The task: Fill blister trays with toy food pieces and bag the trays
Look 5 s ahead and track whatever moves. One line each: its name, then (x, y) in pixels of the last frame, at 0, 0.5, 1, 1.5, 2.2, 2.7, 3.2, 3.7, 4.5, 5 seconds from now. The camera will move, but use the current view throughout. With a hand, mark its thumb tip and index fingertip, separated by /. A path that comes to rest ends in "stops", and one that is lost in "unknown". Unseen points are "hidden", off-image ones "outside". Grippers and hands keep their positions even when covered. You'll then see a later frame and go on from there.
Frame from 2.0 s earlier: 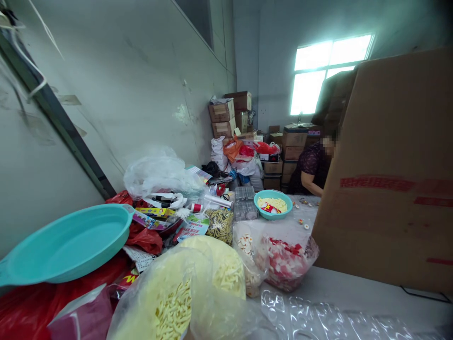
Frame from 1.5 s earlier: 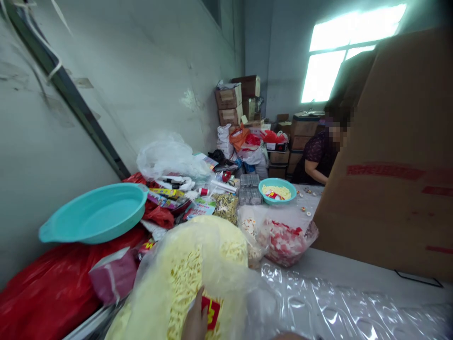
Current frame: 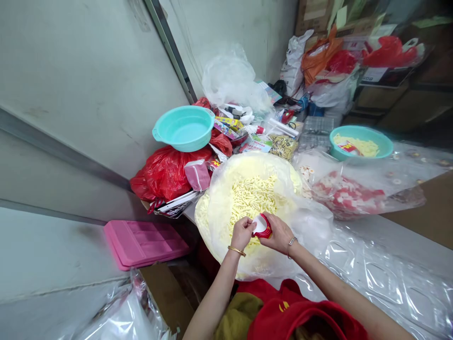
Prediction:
red toy fry carton: (262, 226) (264, 218) (269, 216) (263, 212) (268, 213) (270, 217) (269, 219) (263, 216) (271, 215) (271, 220)
left hand: (257, 223)/(253, 228) (257, 209)/(254, 213) (239, 188)/(239, 186) (258, 203)/(254, 204) (268, 212)/(270, 216) (244, 192)/(242, 193) (241, 201)/(236, 205) (260, 210)/(258, 212) (273, 224)/(274, 230) (242, 206)/(242, 206)
right hand: (261, 236)/(261, 216) (262, 225)/(268, 203) (264, 224)/(273, 205) (259, 221)/(266, 202) (266, 223)/(267, 205) (267, 223)/(274, 207) (265, 225)/(271, 207) (260, 224)/(265, 205) (270, 228)/(268, 212) (269, 229)/(274, 211)

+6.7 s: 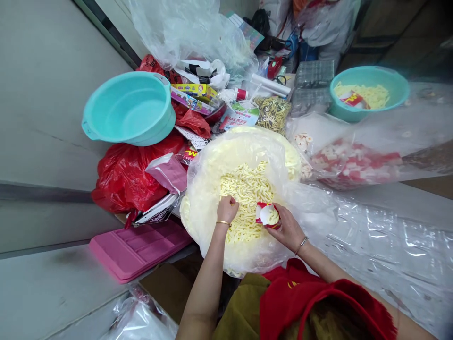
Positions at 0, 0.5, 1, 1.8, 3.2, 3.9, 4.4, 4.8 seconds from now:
red toy fry carton: (268, 215) (270, 213) (320, 239) (324, 211) (320, 218) stops
red toy fry carton: hidden hidden hidden hidden (277, 214) (267, 223) (279, 201) (291, 178)
stack of red toy fry cartons: hidden hidden (268, 210) (268, 210) (273, 213) (233, 220) (251, 243) (251, 243)
left hand: (238, 203)/(236, 204) (276, 225)/(276, 229) (331, 259)/(340, 257) (333, 215)/(336, 215) (280, 217)/(272, 212) (235, 222)/(238, 226) (259, 168)/(253, 162) (252, 169)/(251, 166)
right hand: (268, 226)/(272, 205) (272, 224)/(270, 205) (324, 251)/(326, 232) (327, 225)/(332, 207) (312, 251)/(307, 240) (263, 230)/(262, 210) unknown

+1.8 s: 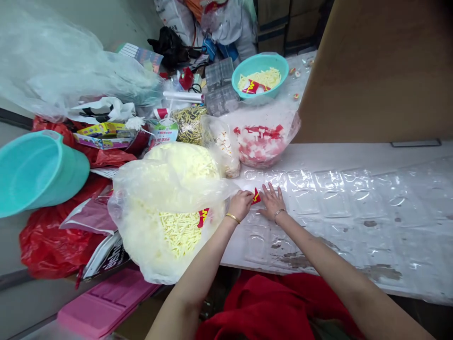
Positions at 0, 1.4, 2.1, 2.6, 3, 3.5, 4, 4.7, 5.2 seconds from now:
red toy fry carton: hidden (197, 222) (200, 232) (193, 210) (187, 190) (190, 239) (195, 237) (188, 239) (180, 241)
stack of red toy fry cartons: (203, 217) (199, 221) (171, 240) (185, 252) stops
left hand: (252, 201)/(256, 199) (198, 224)/(193, 222) (168, 244)/(173, 246) (179, 185)/(174, 181) (178, 187)/(178, 184) (172, 239)/(172, 239) (171, 233)/(170, 228) (155, 241)/(160, 236) (171, 242)/(173, 239)
right hand: (258, 208)/(258, 192) (223, 245)/(217, 237) (199, 239)/(193, 221) unknown

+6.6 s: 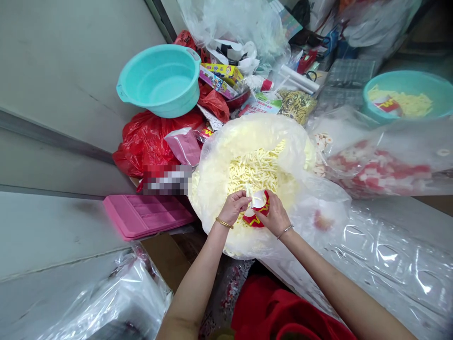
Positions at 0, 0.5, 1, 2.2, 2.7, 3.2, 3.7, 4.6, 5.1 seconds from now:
red toy fry carton: (260, 202) (258, 203) (272, 207) (263, 203) (271, 209) (358, 249) (369, 237) (359, 240) (359, 240)
red toy fry carton: hidden hidden hidden hidden hidden hidden hidden (288, 220) (266, 215)
stack of red toy fry cartons: (252, 219) (252, 219) (252, 219) (252, 219) (252, 219) (252, 219) (252, 219) (266, 216) (261, 212)
left hand: (252, 198)/(247, 201) (254, 204)/(248, 206) (270, 208)/(270, 216) (263, 204)/(258, 211) (268, 216)/(266, 200) (365, 266)/(362, 263) (372, 239)/(369, 241) (299, 217)/(297, 211) (266, 221)/(265, 225)
right hand: (256, 210)/(265, 191) (256, 212)/(259, 192) (266, 216)/(270, 197) (258, 212)/(264, 193) (267, 216)/(277, 197) (358, 260)/(360, 243) (368, 246)/(363, 247) (359, 270)/(357, 281) (262, 228)/(268, 206)

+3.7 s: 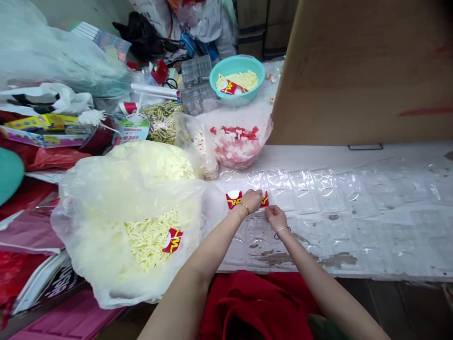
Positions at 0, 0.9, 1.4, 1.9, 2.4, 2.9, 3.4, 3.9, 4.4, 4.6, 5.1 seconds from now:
red toy fry carton: hidden (159, 255) (167, 248) (173, 248) (171, 246) (189, 244) (177, 248) (159, 245) (157, 248) (157, 249) (163, 242)
stack of red toy fry cartons: (172, 241) (173, 246) (176, 241) (175, 244) (163, 247) (141, 260) (127, 270) stops
left hand: (261, 201)/(262, 203) (167, 244)/(169, 236) (169, 254)/(172, 257) (170, 251)/(170, 257) (169, 250)/(173, 256) (152, 256)/(156, 261) (142, 230)/(147, 220) (139, 247)/(143, 247) (149, 248)/(151, 242) (148, 250)/(152, 244) (139, 224)/(135, 223)
right hand: (265, 206)/(265, 207) (232, 250)/(239, 256) (169, 263)/(164, 239) (175, 256)/(170, 236) (174, 255)/(167, 233) (188, 253)/(183, 235) (176, 259)/(173, 230) (160, 254)/(155, 231) (159, 257)/(154, 236) (163, 256)/(155, 236) (164, 252)/(160, 230)

